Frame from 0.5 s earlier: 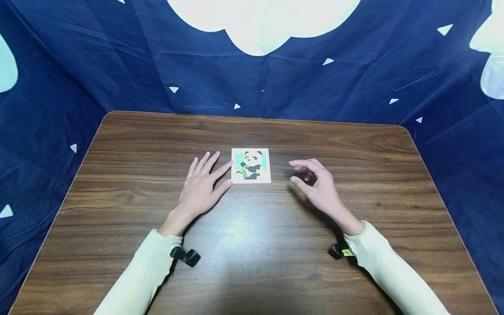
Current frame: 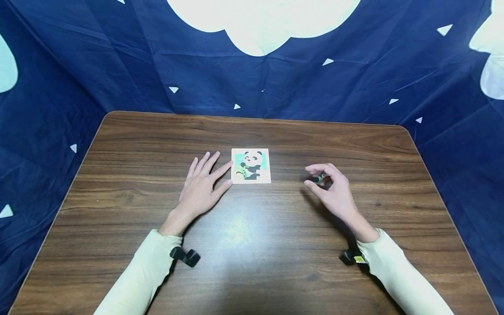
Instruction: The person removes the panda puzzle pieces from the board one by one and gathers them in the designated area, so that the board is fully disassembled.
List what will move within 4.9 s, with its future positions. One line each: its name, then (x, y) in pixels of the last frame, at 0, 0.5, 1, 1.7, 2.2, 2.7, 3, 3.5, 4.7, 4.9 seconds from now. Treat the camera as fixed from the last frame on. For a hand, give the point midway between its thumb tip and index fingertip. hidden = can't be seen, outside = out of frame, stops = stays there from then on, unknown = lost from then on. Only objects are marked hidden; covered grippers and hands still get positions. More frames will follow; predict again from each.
green panda puzzle piece: (320, 179) (320, 179) (320, 179) (321, 180) (318, 182) (314, 183) (309, 183) (299, 183) (274, 180) (270, 178)
right hand: (300, 176) (315, 177) (319, 179) (319, 182) (315, 184) (313, 185) (308, 185) (297, 184) (271, 181) (267, 180)

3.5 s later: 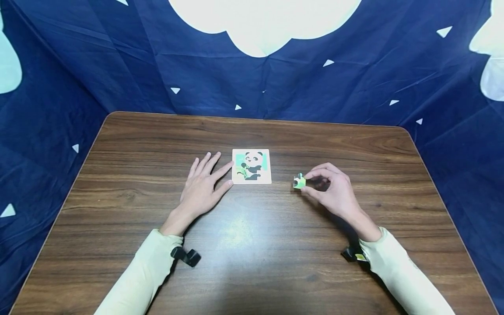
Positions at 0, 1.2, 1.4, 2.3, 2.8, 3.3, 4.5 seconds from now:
green panda puzzle piece: (300, 183) (275, 180) (271, 178) (266, 175) (266, 175) (265, 174) hidden
right hand: (298, 185) (272, 181) (268, 180) (260, 176) (259, 175) (256, 173) unknown

